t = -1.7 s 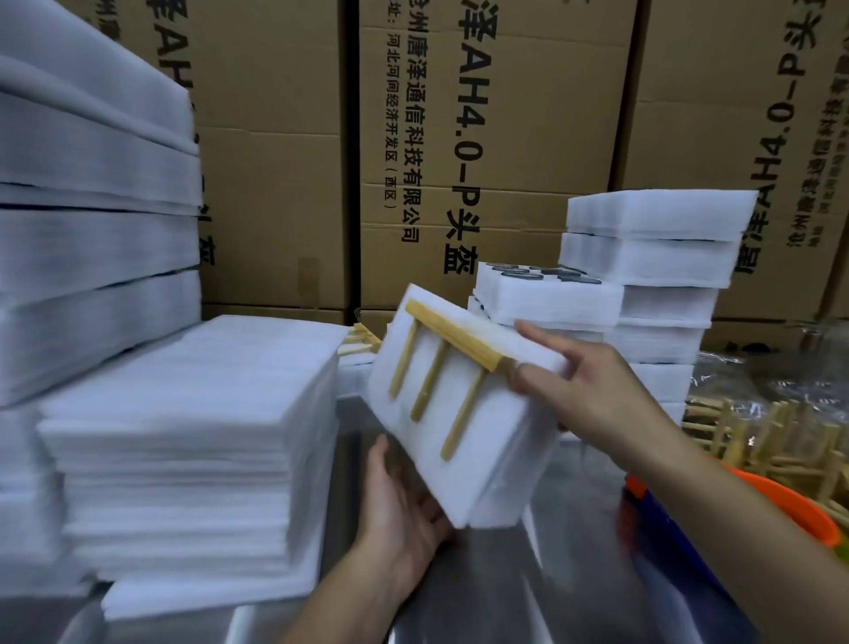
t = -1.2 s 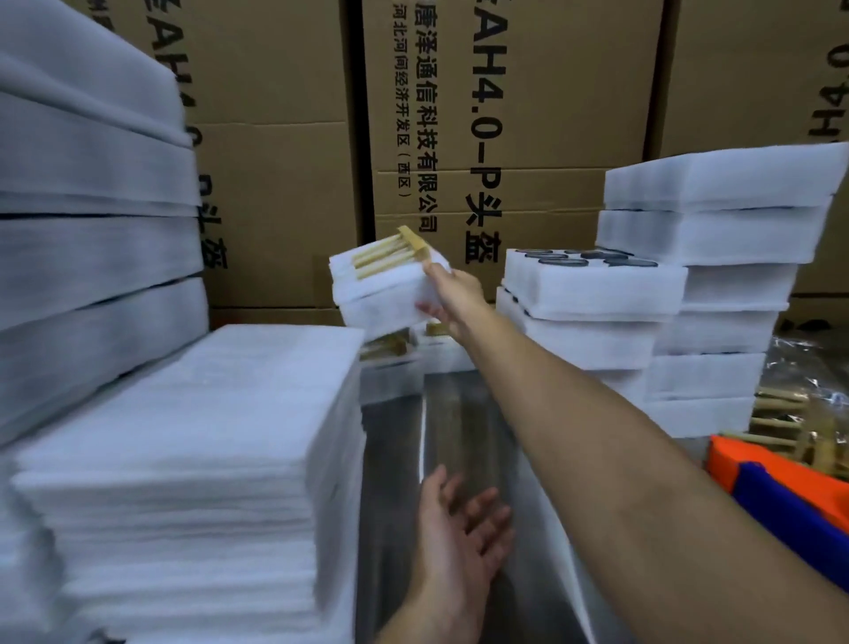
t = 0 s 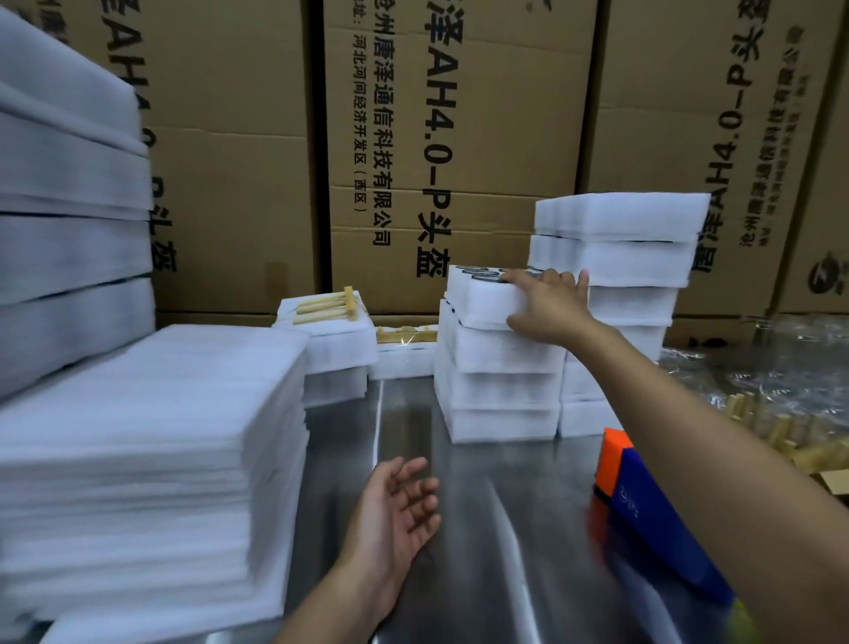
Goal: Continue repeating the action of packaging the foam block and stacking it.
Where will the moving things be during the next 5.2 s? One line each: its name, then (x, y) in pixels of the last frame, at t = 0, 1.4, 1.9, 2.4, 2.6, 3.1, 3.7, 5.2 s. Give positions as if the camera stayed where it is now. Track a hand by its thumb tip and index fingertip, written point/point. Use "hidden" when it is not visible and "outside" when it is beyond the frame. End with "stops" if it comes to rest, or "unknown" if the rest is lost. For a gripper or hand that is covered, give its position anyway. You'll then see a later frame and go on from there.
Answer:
white foam block holding cups: (501, 296) (478, 554) (485, 552) (490, 551) (492, 554) (498, 573) (504, 582) (493, 572)
thin white foam sheet: (153, 385) (153, 385) (151, 383) (328, 352) (490, 418) (488, 506) (489, 509) (483, 505)
left hand: (407, 462)/(431, 462) (390, 446)/(424, 460) unknown
right hand: (515, 317)/(504, 277) (466, 536)/(433, 482) (217, 440)/(223, 384) (439, 396)/(433, 355) (598, 463)/(584, 437) (583, 517)/(543, 522) (579, 479)/(531, 477) (550, 510)/(530, 475)

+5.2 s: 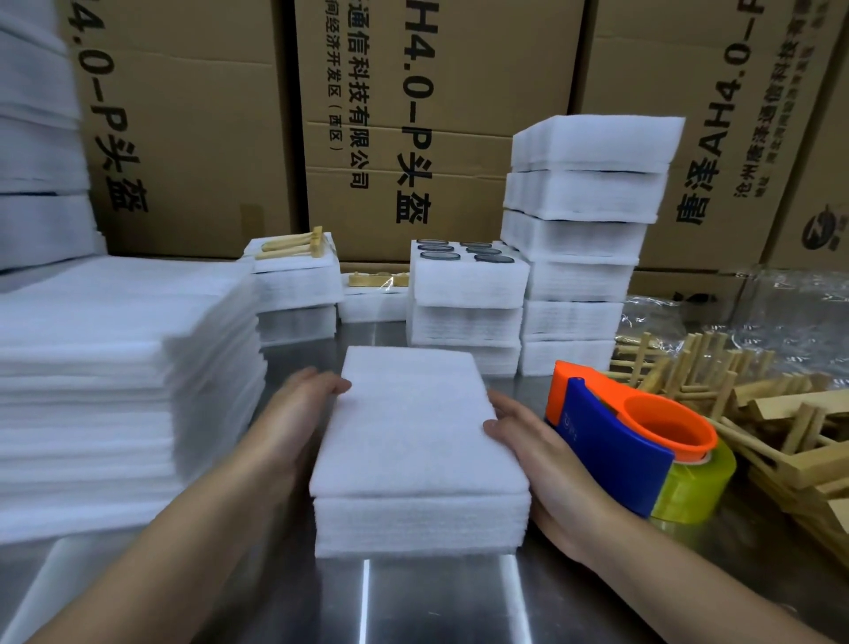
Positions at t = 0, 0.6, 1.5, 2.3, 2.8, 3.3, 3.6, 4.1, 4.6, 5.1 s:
wooden three-peg rack: hidden hidden (643, 354) (648, 304) (521, 305) (494, 320) (494, 339) (447, 400) (456, 407) (457, 406)
blue and orange tape dispenser: (637, 442) (637, 442) (637, 442) (637, 442) (637, 442) (637, 442) (637, 442) (637, 442) (626, 440) (638, 399)
left hand: (348, 384)/(350, 380) (479, 372)/(453, 346) (479, 372)/(453, 345) (474, 370)/(458, 351) (493, 311)/(487, 307) (482, 318)/(509, 333) (369, 301)/(386, 308) (380, 286)/(398, 294) (483, 368)/(462, 345) (484, 366)/(459, 344)
right hand: (480, 425)/(465, 394) (475, 423)/(470, 390) (653, 341)/(648, 331) (704, 315)/(706, 311) (579, 309)/(575, 305) (480, 353)/(472, 349) (509, 356)/(502, 342) (461, 407)/(453, 386) (549, 442)/(583, 383) (617, 373)/(604, 352)

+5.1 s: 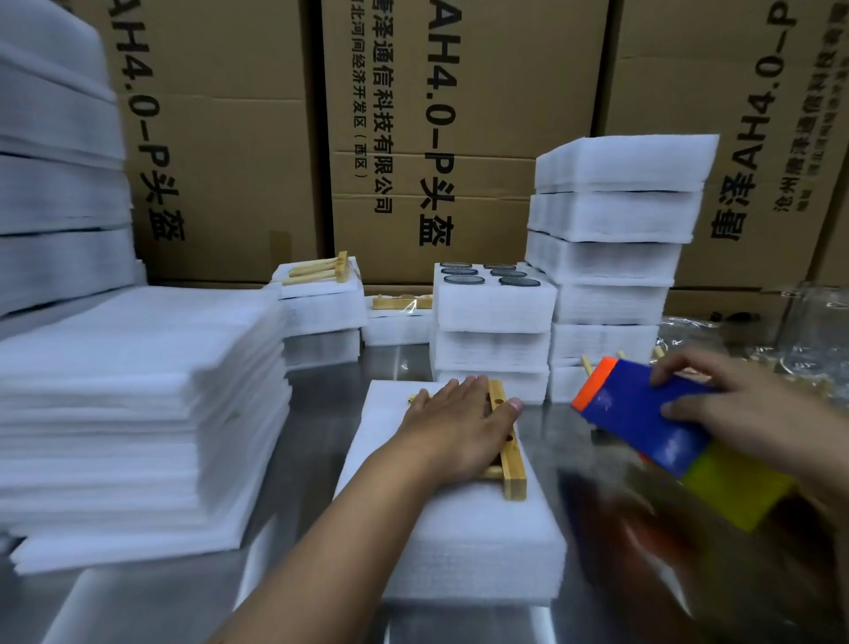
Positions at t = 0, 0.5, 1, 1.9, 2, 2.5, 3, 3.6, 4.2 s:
blue and orange tape dispenser: (683, 436) (590, 385) (575, 387) (553, 367) (556, 362) (597, 389) (623, 406) (621, 419) (669, 442)
left hand: (512, 396)/(484, 371) (472, 291)/(509, 315) (456, 332)/(477, 342) (438, 327)/(433, 301) (430, 323)/(433, 283) unknown
right hand: (658, 405)/(643, 383) (690, 375)/(678, 351) (666, 406)/(666, 349) (585, 438)/(578, 308) (600, 425)/(587, 298) unknown

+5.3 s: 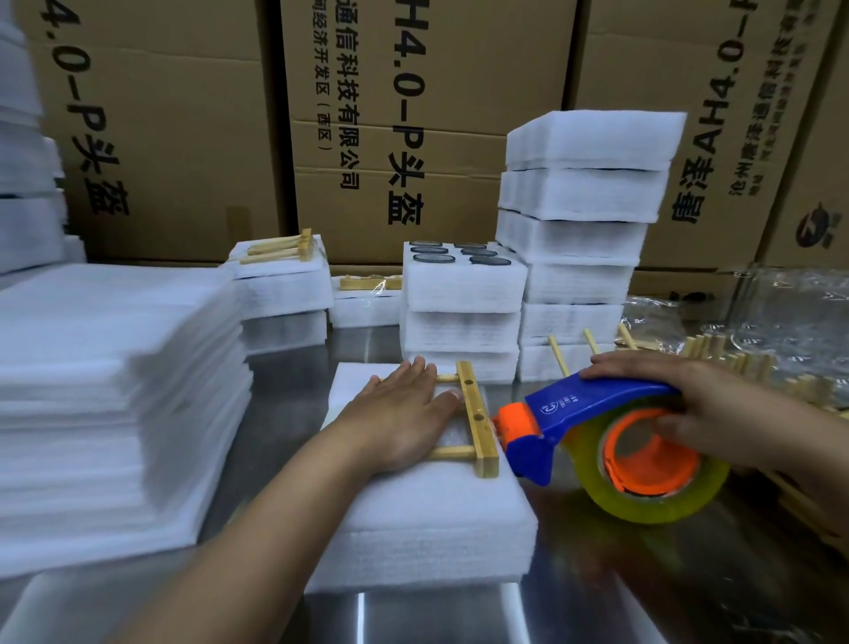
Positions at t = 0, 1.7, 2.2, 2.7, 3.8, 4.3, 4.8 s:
white foam block holding cups: (422, 502) (422, 502) (430, 479) (411, 474) (259, 225) stops
thin white foam sheet: (418, 445) (418, 445) (429, 435) (409, 429) (257, 202) stops
wooden three-peg rack: (455, 416) (442, 410) (466, 404) (439, 392) (275, 187) stops
blue and orange tape dispenser: (620, 440) (625, 463) stops
left hand: (451, 389)/(435, 358) (326, 352)/(352, 378) (355, 361)/(394, 389) (351, 410)/(381, 397) (334, 367)/(372, 379) (359, 381)/(410, 389) (355, 380)/(393, 391)
right hand: (646, 414)/(584, 370) (515, 391)/(493, 376) (567, 543)/(534, 542) (442, 460)/(446, 429) (290, 203)/(314, 213) (435, 262)/(430, 246) (473, 284)/(441, 259)

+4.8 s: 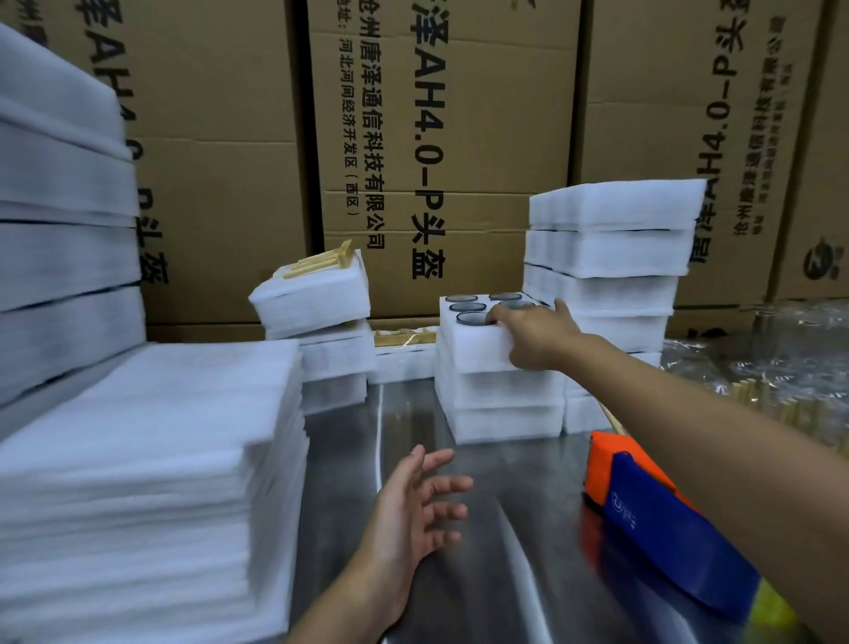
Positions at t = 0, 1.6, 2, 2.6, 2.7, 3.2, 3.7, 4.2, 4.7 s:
white foam block holding cups: (499, 332) hidden hidden (514, 577) (515, 577) (506, 573) (510, 581) stops
thin white foam sheet: (153, 398) (153, 398) (150, 402) (409, 418) (473, 449) (496, 511) (498, 512) (494, 516) (508, 519)
right hand: (520, 343)/(486, 319) (318, 471)/(240, 381) (307, 440)/(268, 394) (537, 460)/(521, 434) (598, 491)/(584, 465) (656, 567)/(613, 569) (597, 556)/(599, 560) (584, 559)/(547, 549) (608, 531)/(576, 546)

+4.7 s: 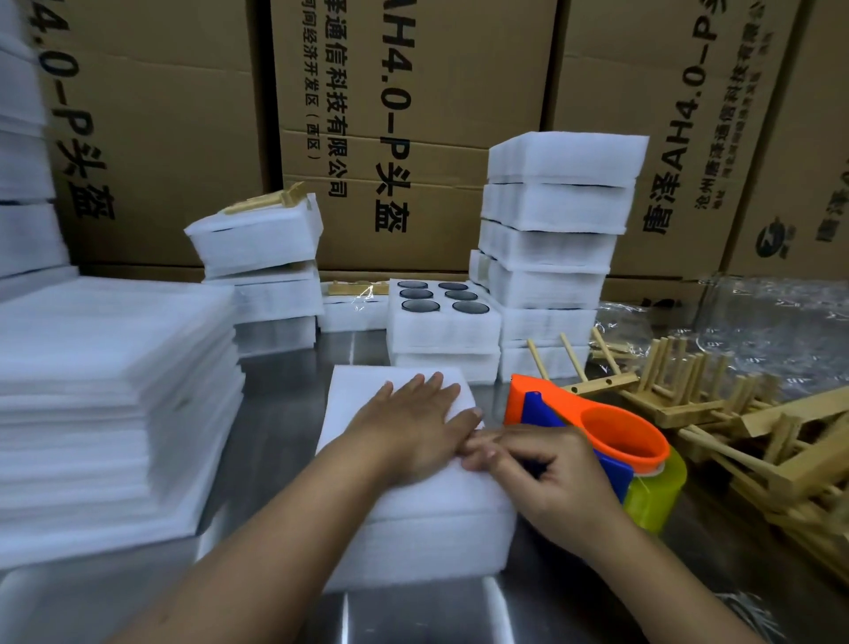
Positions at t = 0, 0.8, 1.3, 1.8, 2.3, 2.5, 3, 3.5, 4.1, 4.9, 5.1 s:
wooden three-peg rack: (785, 420) (785, 420) (841, 399) (772, 273) (521, 359) (523, 363) (450, 395) (447, 406) (442, 412) (442, 426) (437, 424)
left hand: (469, 410)/(460, 378) (477, 416)/(458, 374) (475, 415)/(459, 374) (475, 416)/(459, 374) (456, 409)/(454, 371) (453, 408)/(454, 372) (454, 407)/(452, 414) (466, 431)/(474, 421) (353, 358)/(357, 331) (444, 380)/(438, 353) (343, 336)/(354, 321)
right hand: (485, 445)/(464, 462) (745, 418)/(727, 389) (730, 404)/(706, 385) (665, 332)/(656, 302) (542, 370)/(507, 328) (550, 373)/(514, 341) (494, 406)/(495, 385) (464, 426)/(442, 425) (450, 427)/(454, 383) (462, 387)/(429, 393) (484, 376)/(436, 387)

